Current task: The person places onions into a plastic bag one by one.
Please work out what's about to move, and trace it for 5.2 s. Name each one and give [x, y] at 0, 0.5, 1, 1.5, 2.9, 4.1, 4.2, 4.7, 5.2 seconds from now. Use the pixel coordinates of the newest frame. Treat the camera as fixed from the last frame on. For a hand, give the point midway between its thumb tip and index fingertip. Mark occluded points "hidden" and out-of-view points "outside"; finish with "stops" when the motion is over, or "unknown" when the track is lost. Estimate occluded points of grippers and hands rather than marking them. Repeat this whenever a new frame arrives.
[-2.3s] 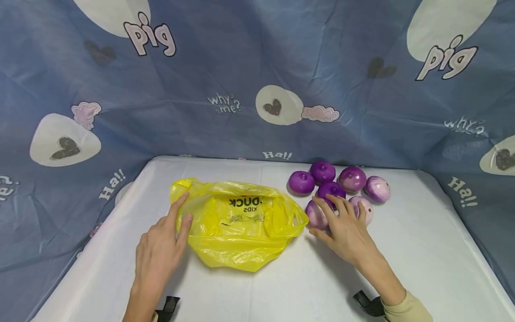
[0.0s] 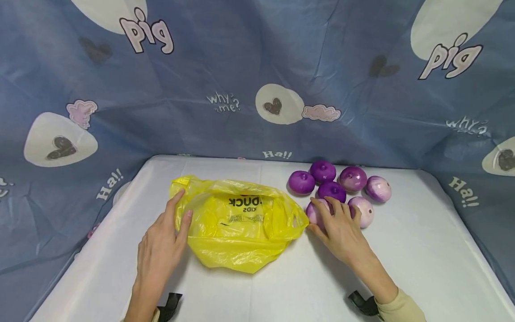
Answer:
pale purple onion: [319, 214] [324, 206] [319, 201] [302, 202] [257, 213] [231, 216] [230, 215] [223, 215] [223, 217]
right hand: [305, 213] [310, 205] [304, 200] [289, 202] [243, 214] [216, 219] [215, 217] [208, 217] [208, 219]

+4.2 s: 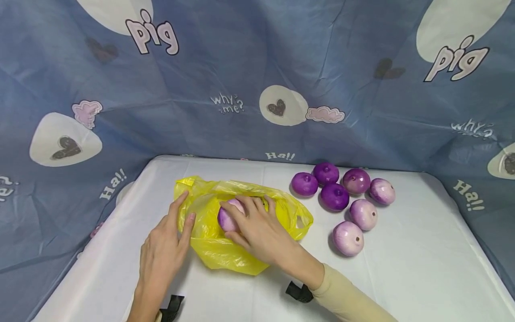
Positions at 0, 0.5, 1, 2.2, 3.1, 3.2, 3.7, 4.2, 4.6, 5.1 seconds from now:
pale purple onion: [233, 216] [226, 216] [225, 218] [224, 226] [227, 229] stops
right hand: [218, 218] [211, 218] [211, 219] [209, 227] [212, 231] [212, 231] [212, 231] [215, 226] [221, 221] [230, 218]

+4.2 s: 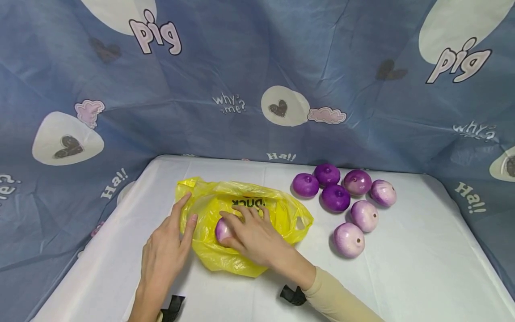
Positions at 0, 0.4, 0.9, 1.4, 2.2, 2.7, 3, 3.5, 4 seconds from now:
right hand: [216, 226] [223, 221] [231, 218] [241, 215] [256, 211] [266, 208] [273, 205] [284, 203] [297, 199]

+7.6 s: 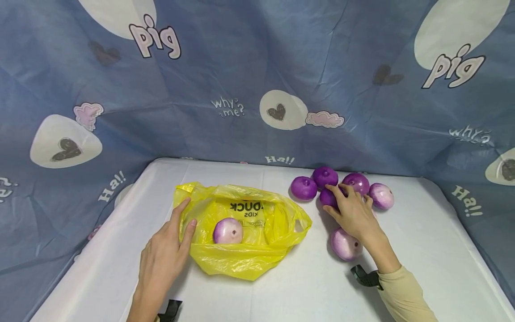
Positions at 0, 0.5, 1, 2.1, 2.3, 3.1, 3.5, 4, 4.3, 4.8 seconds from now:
dark purple onion: [333, 199] [332, 199] [327, 198] [317, 197] [316, 198] [308, 198] [299, 200] [287, 207] [280, 210] [270, 214]
right hand: [320, 196] [318, 195] [314, 195] [304, 195] [303, 196] [296, 197] [287, 200] [274, 208] [268, 212] [257, 216]

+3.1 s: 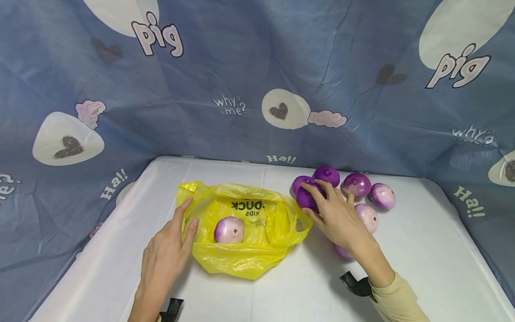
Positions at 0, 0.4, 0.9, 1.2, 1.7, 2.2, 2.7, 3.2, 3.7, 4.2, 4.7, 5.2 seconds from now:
dark purple onion: [310, 198] [301, 200] [289, 206] [282, 209] [272, 213] [270, 215] [269, 217] [263, 219] [258, 227] [254, 232] [253, 236] [252, 237]
right hand: [298, 197] [289, 200] [276, 207] [269, 211] [259, 216] [257, 217] [255, 219] [250, 222] [244, 230] [240, 235] stops

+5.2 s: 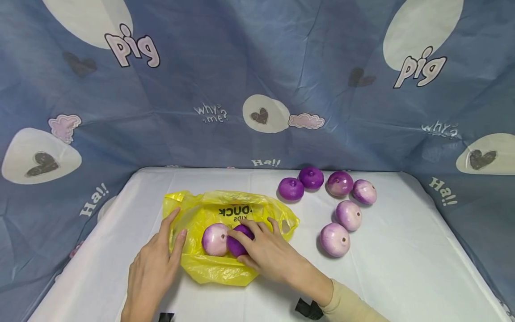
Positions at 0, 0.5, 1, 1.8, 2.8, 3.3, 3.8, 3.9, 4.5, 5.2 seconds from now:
right hand: [227, 244] [226, 246] [229, 244] [240, 238] [266, 223] [279, 218] [286, 215] [288, 215] [304, 213] [315, 212]

